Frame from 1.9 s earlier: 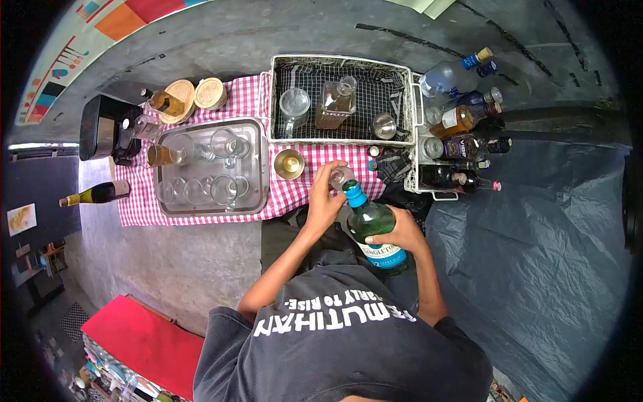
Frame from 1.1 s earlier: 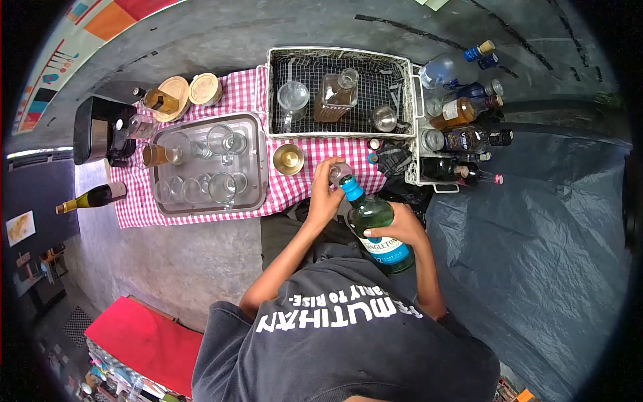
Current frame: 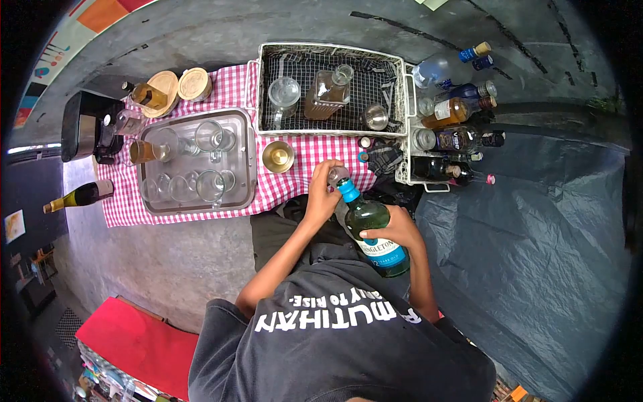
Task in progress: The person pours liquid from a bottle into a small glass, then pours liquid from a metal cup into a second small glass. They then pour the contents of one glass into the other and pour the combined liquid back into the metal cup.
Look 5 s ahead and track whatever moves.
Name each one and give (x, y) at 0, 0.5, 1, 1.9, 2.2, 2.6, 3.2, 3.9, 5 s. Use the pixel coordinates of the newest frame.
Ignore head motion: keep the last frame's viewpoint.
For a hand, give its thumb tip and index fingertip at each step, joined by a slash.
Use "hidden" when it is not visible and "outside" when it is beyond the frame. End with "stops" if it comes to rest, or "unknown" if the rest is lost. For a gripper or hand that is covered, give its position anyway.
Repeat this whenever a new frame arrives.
green whisky bottle with blue label: (373, 230) (375, 231) (376, 230) (375, 230) (375, 229) (374, 227) (374, 221) (368, 165) (341, 144)
small clear shot glass: (338, 176) (340, 178) (341, 177) (340, 177) (338, 176) (337, 175) (337, 170) (298, 169) (281, 165)
left hand: (340, 187)/(339, 164) (342, 190)/(342, 166) (342, 189)/(342, 165) (341, 189)/(342, 165) (339, 189)/(339, 162) (338, 187)/(338, 161) (344, 182)/(339, 155) (319, 176)/(301, 153) (303, 172)/(284, 152)
right hand: (365, 236)/(367, 216) (367, 237)/(368, 220) (366, 236)/(371, 219) (366, 235)/(369, 218) (365, 235)/(366, 217) (364, 233)/(367, 216) (367, 230)/(369, 208) (363, 182)/(368, 151) (340, 163)/(349, 131)

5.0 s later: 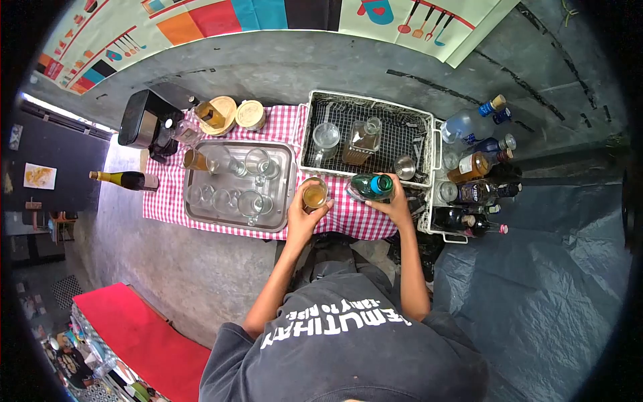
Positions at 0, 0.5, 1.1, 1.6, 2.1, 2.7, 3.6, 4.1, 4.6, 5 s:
small clear shot glass: (314, 195) (322, 192) (334, 210) (335, 214) (336, 213) (336, 222) (329, 236) (331, 243) (325, 239) (327, 236)
stainless steel cup: (312, 183) (312, 183) (312, 183) (312, 183) (312, 183) (316, 192) (307, 210) (312, 223) (313, 225) (319, 224)
left hand: (332, 204)/(319, 185) (339, 198)/(328, 180) (348, 221)/(342, 200) (344, 229)/(339, 197) (308, 207)/(295, 178) (316, 209)/(315, 172) (308, 232)/(309, 192) (306, 244)/(317, 201) (311, 250)/(324, 207) (316, 246)/(329, 206)
right hand: (365, 203)/(377, 176) (368, 202)/(388, 176) (344, 231)/(356, 209) (327, 223)/(343, 203) (321, 218)/(343, 203) (319, 225)/(345, 213) (312, 241)/(338, 227) (312, 246)/(339, 232) (309, 243)/(335, 229) (313, 239)/(337, 227)

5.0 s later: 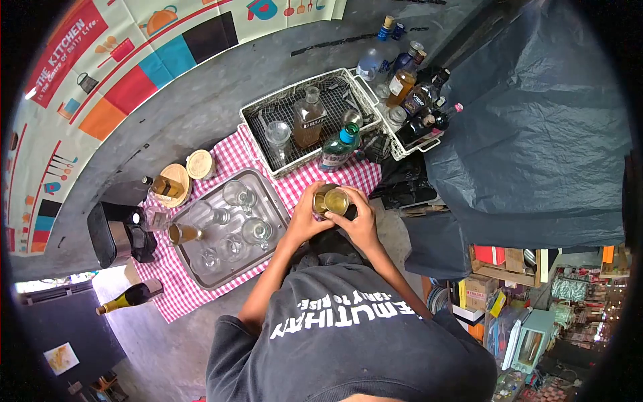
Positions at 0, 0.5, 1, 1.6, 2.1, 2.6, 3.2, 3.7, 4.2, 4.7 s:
small clear shot glass: (338, 202) (335, 203) (329, 201) (325, 199) (322, 197) (320, 196) stops
stainless steel cup: (323, 201) (324, 200) (319, 200) (318, 197) (315, 197) stops
left hand: (333, 220)/(320, 181) (335, 220)/(322, 183) (332, 219)/(319, 184) (329, 215)/(315, 181) (328, 215)/(314, 181) (328, 214)/(312, 180) (326, 213)/(306, 179) stops

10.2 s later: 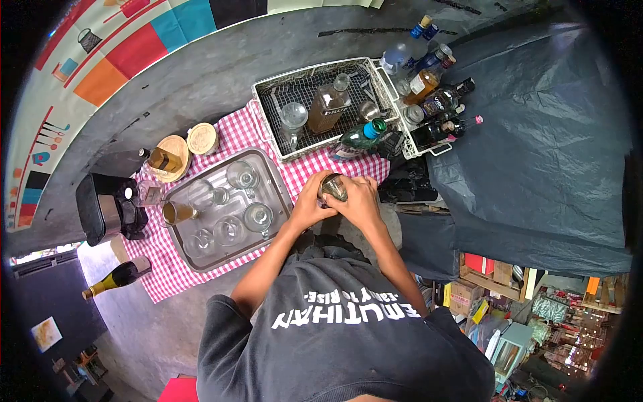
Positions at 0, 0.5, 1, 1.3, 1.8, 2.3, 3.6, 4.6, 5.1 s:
small clear shot glass: (336, 189) (337, 189) (343, 191) (342, 193) (343, 192) (344, 199) (354, 191) (354, 180) (339, 169)
stainless steel cup: (329, 187) (328, 186) (324, 184) (323, 183) (308, 179) (303, 173) (316, 164) stops
left hand: (335, 209)/(329, 172) (338, 206)/(328, 170) (333, 202)/(318, 166) (332, 201)/(316, 165) (320, 192)/(294, 164) (317, 185)/(289, 163) (316, 195)/(306, 178) (355, 193)/(347, 168) (350, 177)/(333, 159)
right hand: (325, 198)/(337, 182) (325, 199)/(338, 184) (332, 199)/(347, 189) (332, 203)/(348, 194) (332, 198)/(348, 188) (334, 207)/(347, 194) (344, 198)/(358, 187) (354, 194)/(357, 164) (381, 162)/(386, 141)

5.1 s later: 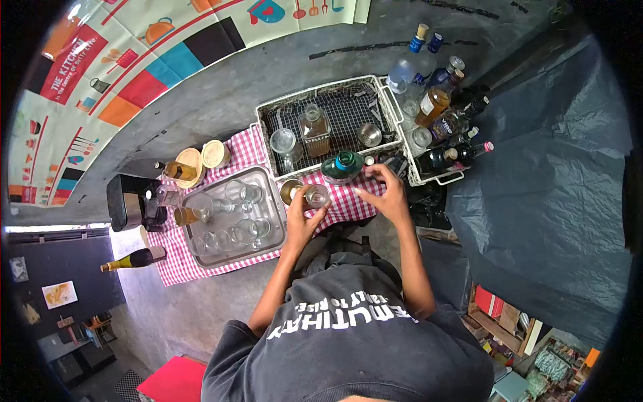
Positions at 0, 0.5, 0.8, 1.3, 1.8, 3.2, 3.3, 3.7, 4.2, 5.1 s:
green whisky bottle with blue label: (342, 167) (341, 167) (343, 168) (340, 168) (342, 174) (364, 228) (362, 233) (354, 252) (344, 264) (343, 272)
small clear shot glass: (316, 197) (305, 186) (307, 184) (306, 179) (307, 183) (335, 186) (335, 188) (328, 198) (318, 212) (320, 219)
left hand: (326, 206)/(312, 187) (316, 195)/(299, 177) (317, 191)/(301, 174) (318, 186)/(301, 170) (318, 188)/(299, 172) (342, 199)/(334, 172) (341, 200)/(334, 175) (336, 212)/(330, 186) (320, 223)/(320, 198) (319, 230)/(321, 208)
right hand: (356, 194)/(366, 171) (340, 185)/(348, 146) (338, 185)/(350, 144) (335, 186)/(343, 156) (330, 189)/(341, 166) (356, 244)/(372, 213) (352, 247)/(369, 218) (343, 264)/(359, 241) (335, 271)/(355, 254) (331, 279)/(349, 261)

